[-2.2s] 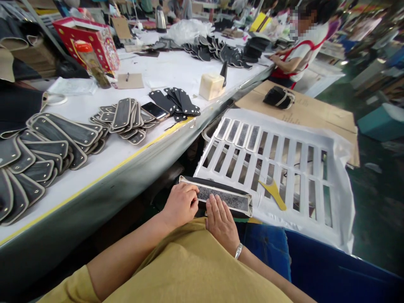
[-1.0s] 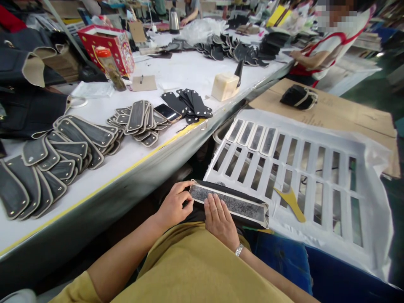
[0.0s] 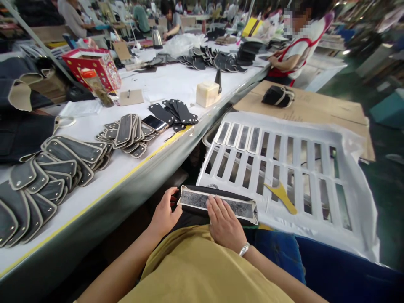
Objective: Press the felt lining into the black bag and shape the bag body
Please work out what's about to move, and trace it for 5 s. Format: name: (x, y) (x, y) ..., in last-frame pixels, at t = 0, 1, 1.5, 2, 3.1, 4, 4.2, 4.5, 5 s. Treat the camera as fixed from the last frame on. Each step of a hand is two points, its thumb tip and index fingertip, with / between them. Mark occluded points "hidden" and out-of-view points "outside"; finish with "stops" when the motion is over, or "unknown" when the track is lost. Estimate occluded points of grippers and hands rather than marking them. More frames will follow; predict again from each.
black bag with grey felt lining: (218, 206) (207, 206) (203, 205) (200, 211) (204, 213) (204, 215) (202, 216) stops
yellow plastic shaping tool: (282, 196) (282, 196) (282, 195) (274, 193) (266, 230) (255, 217) (255, 219) stops
left hand: (179, 204)/(177, 189) (188, 197)/(188, 186) unknown
right hand: (209, 221)/(206, 203) (254, 215)/(250, 206) (285, 202)/(285, 203) (282, 193)/(284, 193) (283, 205)/(279, 220) (255, 188)/(259, 199) (256, 189)/(259, 200) stops

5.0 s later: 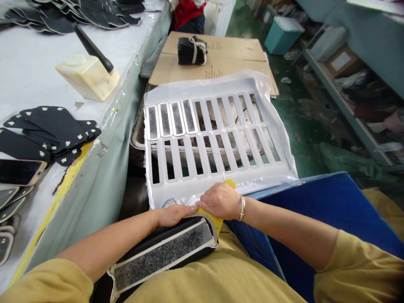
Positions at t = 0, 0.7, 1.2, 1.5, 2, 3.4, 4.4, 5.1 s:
black bag with grey felt lining: (163, 257) (164, 256) (167, 240) (171, 238) (177, 234) (159, 241) (158, 246) (162, 235)
yellow plastic shaping tool: (216, 214) (222, 246) (258, 257) (267, 280) outside (256, 302) (241, 293) outside
left hand: (197, 207)/(197, 221) (206, 228)/(214, 221) (204, 221)/(205, 221) (209, 224)/(208, 222) (211, 229)/(209, 220) (205, 249)/(205, 216) (211, 278)/(206, 223) (207, 263)/(193, 221)
right hand: (197, 204)/(207, 205) (204, 218)/(214, 222) (233, 214)/(242, 233) (240, 236)/(241, 247) (263, 291)/(241, 266) (229, 258)/(229, 254) (219, 254)/(217, 254) (266, 253)/(256, 244)

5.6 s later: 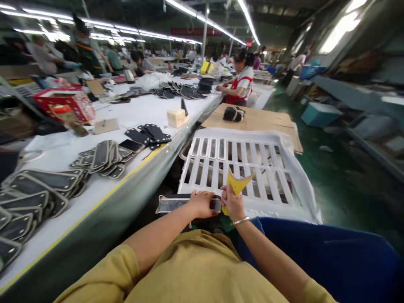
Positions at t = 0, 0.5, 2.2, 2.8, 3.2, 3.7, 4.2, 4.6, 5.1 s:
yellow plastic shaping tool: (235, 188) (205, 193) (167, 188) (180, 191) (212, 196) (179, 234) (167, 229) (157, 226) (153, 224)
left hand: (218, 216)/(216, 197) (147, 193)/(163, 191) (153, 202)/(162, 202) (157, 191)/(167, 191) (162, 196)/(167, 193) (143, 205)/(155, 199) (143, 197)/(160, 191) (137, 200)/(153, 196) (141, 197)/(159, 191)
right hand: (227, 184)/(225, 190) (199, 196)/(203, 194) (150, 192)/(162, 191) (168, 186)/(179, 189) (204, 191)/(204, 195) (170, 222)/(173, 223) unknown

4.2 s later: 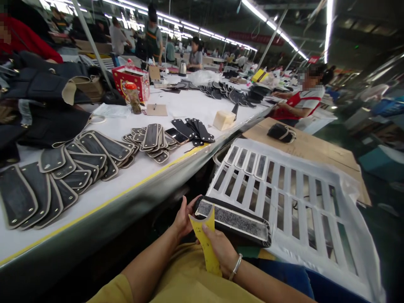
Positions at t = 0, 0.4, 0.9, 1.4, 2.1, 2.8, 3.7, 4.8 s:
yellow plastic shaping tool: (212, 244) (201, 236) (199, 231) (198, 230) (197, 228) (207, 230) (206, 194) (215, 173)
left hand: (187, 195)/(202, 195) (181, 196)/(196, 197) (185, 195)/(202, 194) (184, 196)/(199, 199) (195, 195)/(205, 198) (201, 196)/(207, 207) (198, 206)/(198, 197) (200, 198)/(204, 196)

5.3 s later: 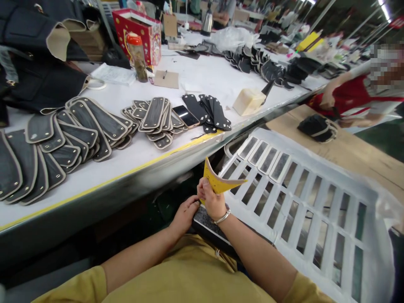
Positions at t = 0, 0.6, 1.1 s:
black bag with grey felt lining: (227, 235) (236, 242) (242, 240)
yellow plastic shaping tool: (217, 183) (291, 222) (292, 227)
left hand: (201, 201)/(205, 198) (208, 204)/(210, 204) (223, 249)/(234, 218)
right hand: (204, 178)/(200, 188) (280, 215)/(284, 214) (302, 221)/(300, 219)

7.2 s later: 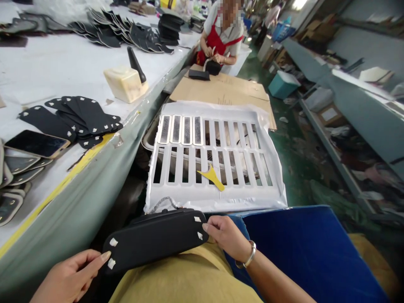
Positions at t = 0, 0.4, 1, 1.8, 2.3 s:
black bag with grey felt lining: (158, 215) (158, 215) (158, 215) (161, 249) (165, 247)
black oval base panel with metal studs: (156, 240) (157, 239) (159, 242) (160, 244) (163, 246)
right hand: (204, 224)/(212, 235) (205, 225)/(212, 236) (204, 227)/(212, 238) (206, 230)/(213, 239) (215, 218)/(216, 223)

